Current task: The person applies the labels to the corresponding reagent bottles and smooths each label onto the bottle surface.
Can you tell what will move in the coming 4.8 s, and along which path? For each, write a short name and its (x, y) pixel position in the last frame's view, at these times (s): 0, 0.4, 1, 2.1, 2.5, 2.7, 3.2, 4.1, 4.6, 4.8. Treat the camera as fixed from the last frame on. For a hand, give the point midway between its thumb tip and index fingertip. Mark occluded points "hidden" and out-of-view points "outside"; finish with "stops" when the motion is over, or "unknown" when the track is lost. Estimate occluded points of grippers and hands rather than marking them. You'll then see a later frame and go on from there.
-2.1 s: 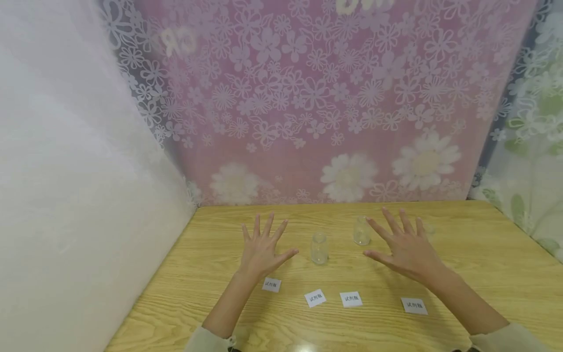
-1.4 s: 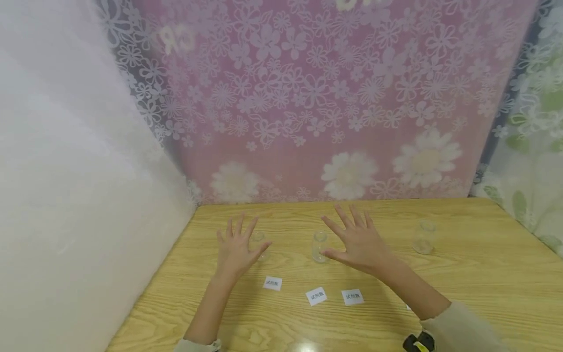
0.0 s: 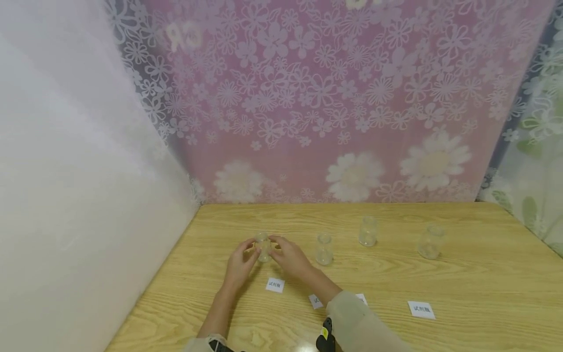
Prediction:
small clear glass bottle: (263, 247) (267, 249) (275, 255) stops
left hand: (264, 244) (267, 245) (275, 251) (279, 281) (279, 282) (280, 281) (280, 281) (279, 272) stops
right hand: (275, 244) (277, 244) (285, 250) (287, 285) (287, 282) (289, 282) (289, 282) (290, 270) (291, 269) (287, 275)

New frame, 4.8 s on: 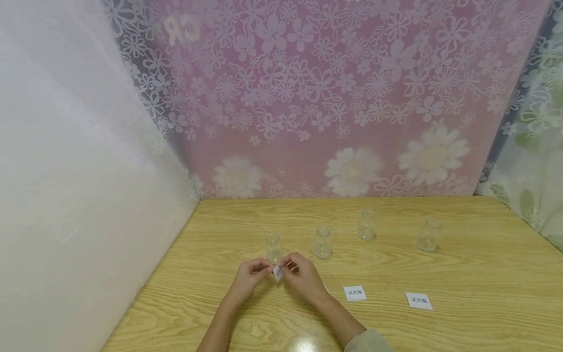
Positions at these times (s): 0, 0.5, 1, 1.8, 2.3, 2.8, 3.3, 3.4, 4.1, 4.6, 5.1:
white printed sticker label: (278, 272) (275, 269) (274, 271) (277, 269) (278, 267) (279, 265) (283, 264) (282, 263) (282, 259) (276, 259) (274, 258)
left hand: (279, 268) (279, 267) (272, 263) (259, 263) (260, 266) (274, 261) (288, 267) (288, 267) (284, 261) (278, 258) (274, 258)

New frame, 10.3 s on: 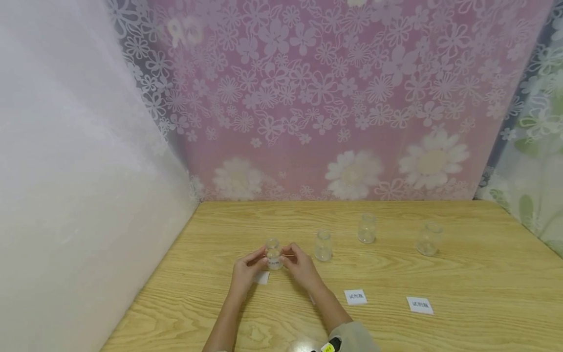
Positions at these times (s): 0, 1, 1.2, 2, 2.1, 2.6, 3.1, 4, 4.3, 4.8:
small clear glass bottle: (324, 246) (324, 246) (324, 246) (324, 246) (323, 246) (320, 250) (315, 257) stops
left hand: (272, 253) (273, 254) (271, 253) (320, 240) (322, 240) (321, 245) (317, 251) (320, 293) (322, 289) (320, 280)
right hand: (286, 254) (287, 256) (288, 255) (338, 238) (336, 241) (330, 246) (326, 253) (330, 293) (330, 291) (329, 279)

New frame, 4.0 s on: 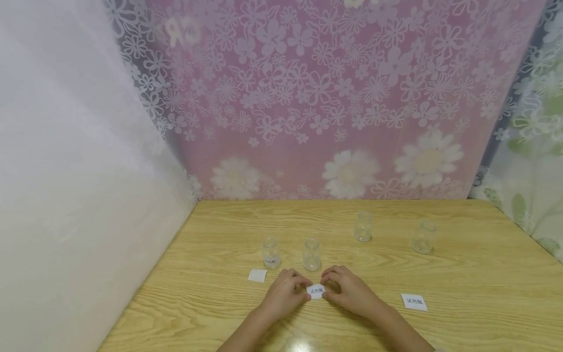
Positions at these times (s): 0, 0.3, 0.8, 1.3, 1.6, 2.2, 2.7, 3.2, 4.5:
white printed sticker label: (316, 291) (317, 289) (316, 281) (317, 279) (316, 278) (316, 278) (313, 278) (313, 276) (330, 265)
blank white label backing paper: hidden hidden hidden hidden hidden hidden hidden (308, 276) (311, 290)
left hand: (317, 291) (318, 286) (316, 277) (314, 273) (313, 272) (316, 275) (313, 273) (313, 274) (312, 286)
right hand: (326, 291) (326, 289) (326, 277) (325, 269) (325, 268) (318, 278) (321, 276) (322, 274) (345, 263)

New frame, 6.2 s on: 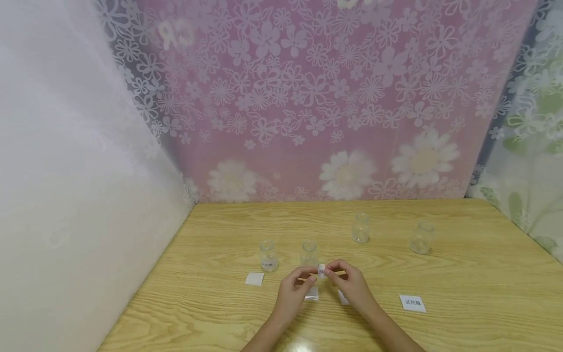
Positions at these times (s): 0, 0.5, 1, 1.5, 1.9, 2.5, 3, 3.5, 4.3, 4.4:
white printed sticker label: (322, 270) (318, 271) (315, 268) (311, 266) stops
left hand: (323, 273) (316, 271) (313, 268) (311, 266) (310, 265) (310, 264) (310, 265) (307, 257) stops
right hand: (330, 269) (332, 270) (328, 268) (325, 268) (324, 267) (324, 266) (324, 265) (324, 263) stops

